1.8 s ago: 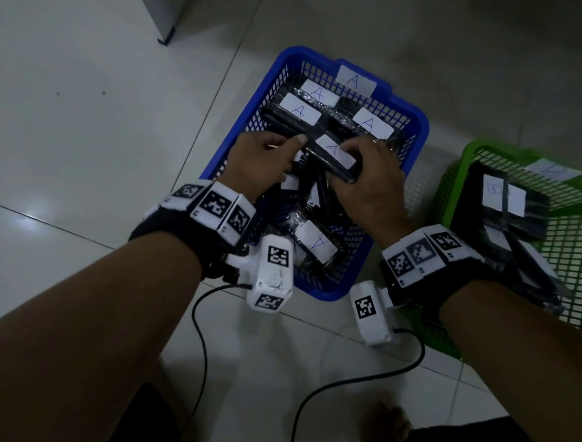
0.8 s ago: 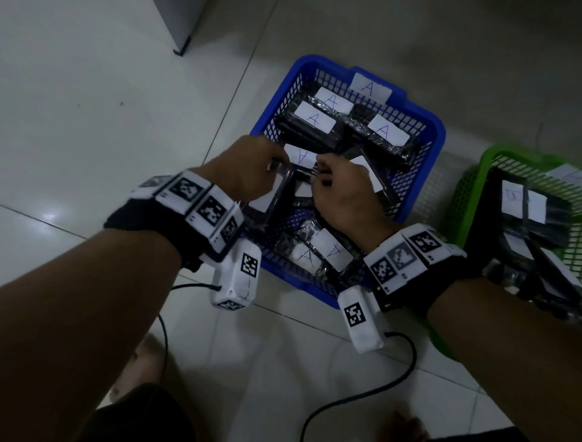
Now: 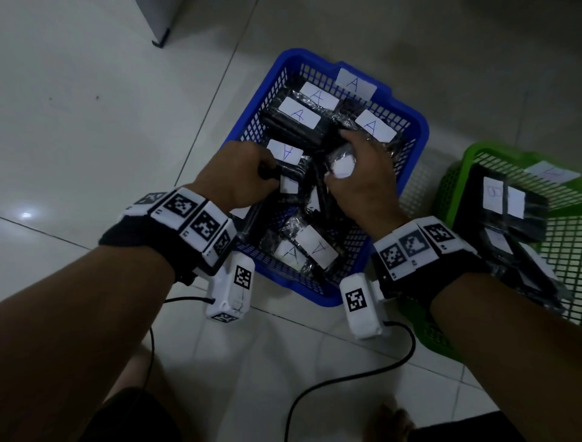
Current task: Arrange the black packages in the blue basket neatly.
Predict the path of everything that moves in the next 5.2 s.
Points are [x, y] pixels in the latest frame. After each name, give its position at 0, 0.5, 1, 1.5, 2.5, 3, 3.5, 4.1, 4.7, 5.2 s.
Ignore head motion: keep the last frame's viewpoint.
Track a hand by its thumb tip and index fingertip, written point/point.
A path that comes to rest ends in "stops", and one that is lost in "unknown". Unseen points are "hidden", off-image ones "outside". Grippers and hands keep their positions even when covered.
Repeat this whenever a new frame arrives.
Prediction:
black package labelled A: [342, 164] [289, 182] [258, 199] [259, 198] [253, 194] [244, 204] stops
black package labelled A: [286, 154] [286, 154] [286, 154] [286, 154] [281, 149] [281, 143] [271, 150] [251, 176] [254, 179] [263, 167]
black package labelled A: [316, 245] [316, 245] [316, 245] [307, 259] stops
black package labelled A: [289, 186] [289, 186] [289, 186] [289, 186] [289, 186] [289, 186] [289, 186] [285, 178] [286, 167] [289, 168]
left hand: [277, 177]/[277, 165] [282, 169]/[282, 156] [248, 192]/[267, 160] [258, 209]/[257, 174] [265, 188]/[267, 174] [273, 135]/[267, 156] [258, 129]/[258, 129] [244, 153]/[245, 148] [247, 155]/[246, 150] [251, 147]/[251, 140]
right hand: [326, 176]/[339, 136] [292, 154]/[307, 144] [292, 198]/[293, 188] [292, 246]/[284, 218] [306, 175]/[297, 157] [305, 147]/[300, 129] [316, 157]/[309, 149] [275, 185]/[292, 171] [290, 192]/[294, 175] [297, 178]/[290, 166]

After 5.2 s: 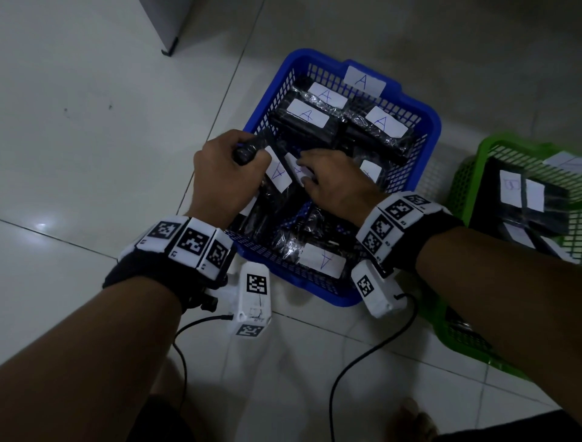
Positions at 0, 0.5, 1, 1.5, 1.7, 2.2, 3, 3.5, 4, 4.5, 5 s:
black package labelled A: [274, 168] [288, 145] [301, 168] [289, 160] [285, 158] [303, 156] stops
black package labelled A: [369, 171] [369, 171] [369, 171] [369, 171] [369, 171] [369, 171] [369, 171] [375, 180] [369, 188] [377, 193] [371, 193]
left hand: [261, 148]/[261, 142] [269, 134]/[267, 132] [280, 169]/[283, 163] [280, 194]/[281, 178] [280, 194]/[282, 180] [289, 192]/[288, 173] [316, 143]/[316, 132] [378, 206]/[358, 169] [331, 172]/[329, 171] [344, 181]/[342, 164] [336, 182]/[337, 175]
right hand: [307, 178]/[299, 167] [293, 191]/[308, 138] [303, 193]/[318, 161] [297, 195]/[301, 160] [304, 191]/[297, 156] [328, 155]/[324, 146] [399, 148]/[391, 127] [401, 151]/[397, 127] [355, 217]/[353, 170] [366, 221]/[367, 169] [358, 226]/[359, 181]

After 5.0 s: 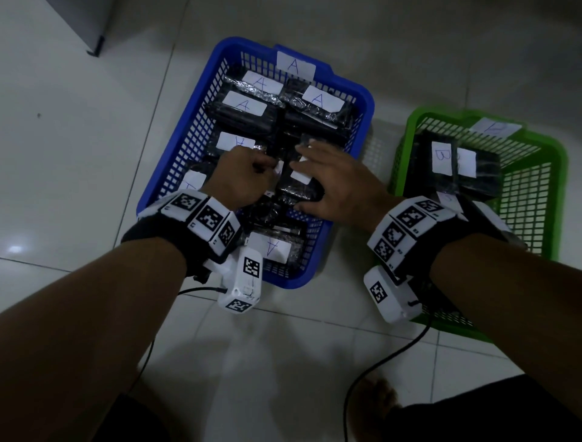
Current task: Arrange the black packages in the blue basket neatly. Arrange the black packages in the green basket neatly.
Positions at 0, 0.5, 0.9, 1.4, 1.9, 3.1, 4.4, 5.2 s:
black package labelled A: [301, 176] [305, 174] [307, 177] [309, 180] [315, 170] hidden [317, 167] [317, 167]
left hand: [272, 168]/[275, 161] [256, 187]/[262, 186] [276, 197]/[270, 187] [260, 167]/[260, 160] [245, 153]/[249, 142] [240, 116]/[253, 98] [446, 172]/[444, 147] [463, 185]/[439, 152]
right hand: [298, 209]/[295, 165] [296, 206]/[292, 172] [303, 209]/[295, 167] [296, 202]/[297, 158] [317, 156]/[323, 130] [267, 113]/[277, 98] [480, 184]/[490, 162] [487, 186]/[488, 184]

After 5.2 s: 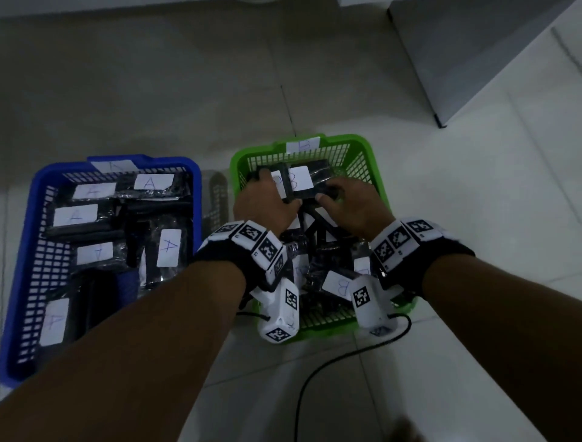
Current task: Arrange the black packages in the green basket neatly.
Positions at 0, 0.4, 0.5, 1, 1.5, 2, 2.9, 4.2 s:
black package labelled B: [306, 178] [301, 184] [294, 184] [290, 174] [282, 173] stops
black package labelled B: hidden [331, 217] [331, 217] [331, 217] [333, 212] [326, 175] [319, 171] [322, 175]
left hand: [299, 201]/[271, 183] [287, 208]/[290, 170] [282, 202]/[289, 168] [277, 186]/[275, 172] [313, 188]/[311, 183] [304, 170]/[299, 169] [282, 187]/[287, 169] [275, 191]/[280, 173]
right hand: [316, 194]/[323, 189] [311, 174]/[315, 166] [307, 177]/[307, 171] [311, 171]/[314, 169] [325, 208]/[325, 198] [352, 174]/[362, 161] [307, 181]/[308, 159] [307, 179]/[320, 166]

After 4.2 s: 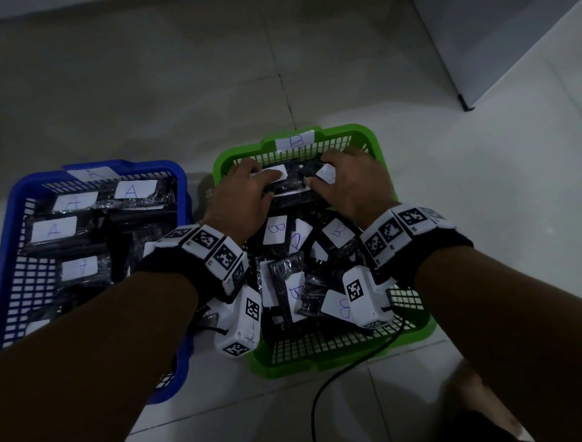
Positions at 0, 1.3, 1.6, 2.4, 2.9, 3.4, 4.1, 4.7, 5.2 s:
black package labelled B: [324, 173] [311, 163] [292, 172] [276, 174] [270, 175] stops
black package labelled B: [337, 233] [337, 233] [337, 233] [333, 230] [355, 192] [351, 184] [315, 195] [337, 189] [337, 189]
left hand: [270, 194]/[275, 173] [293, 196]/[279, 160] [293, 192]/[291, 162] [275, 203]/[271, 171] [311, 251]/[290, 229] [296, 239]/[285, 221] [297, 212]/[302, 193] [317, 228]/[324, 217] [302, 265]/[301, 247]
right hand: [306, 178]/[321, 162] [307, 157]/[323, 143] [300, 164]/[305, 174] [325, 230]/[336, 209] [364, 190]/[368, 170] [358, 187]/[357, 168] [320, 213]/[322, 206] [332, 221]/[346, 216] [324, 233]/[336, 211]

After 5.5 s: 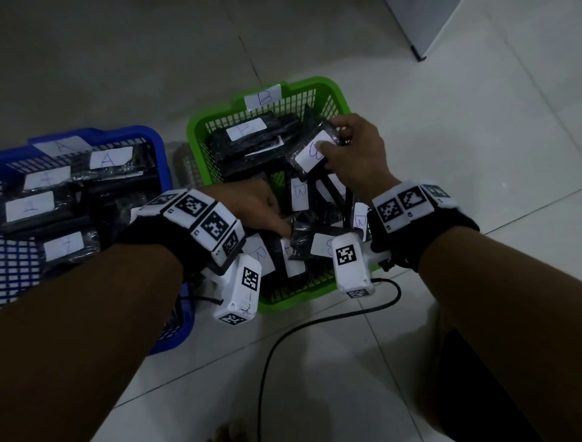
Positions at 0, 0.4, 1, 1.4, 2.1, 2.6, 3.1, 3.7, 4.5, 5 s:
black package labelled B: [246, 130] [246, 130] [257, 108] [253, 110] [248, 132] stops
black package labelled B: [313, 150] [318, 134] [320, 153] [326, 154] stops
black package labelled B: [290, 252] [277, 202] [263, 143] [262, 142] [278, 151] [310, 154] [302, 167] stops
black package labelled B: hidden hidden hidden hidden hidden [274, 196] [275, 198] [269, 194] [283, 189] [285, 238]
black package labelled B: [321, 245] [321, 245] [321, 245] [321, 245] [321, 245] [321, 245] [321, 245] [315, 272] [314, 194] hidden
left hand: [294, 231]/[277, 223] [280, 178]/[268, 177] [257, 130]/[245, 103] [250, 125]/[233, 99] [273, 141]/[261, 132] [272, 187]/[277, 175] [274, 260]/[273, 234] [272, 202]/[268, 180] [294, 174]/[285, 167] [286, 214]/[286, 205]
right hand: [318, 142]/[326, 127] [325, 125]/[332, 113] [327, 155]/[327, 132] [299, 193]/[306, 178] [309, 150]/[308, 146] [336, 146]/[338, 133] [328, 166]/[326, 154] [311, 262]/[305, 236] [323, 186]/[329, 174] [308, 241]/[307, 217]

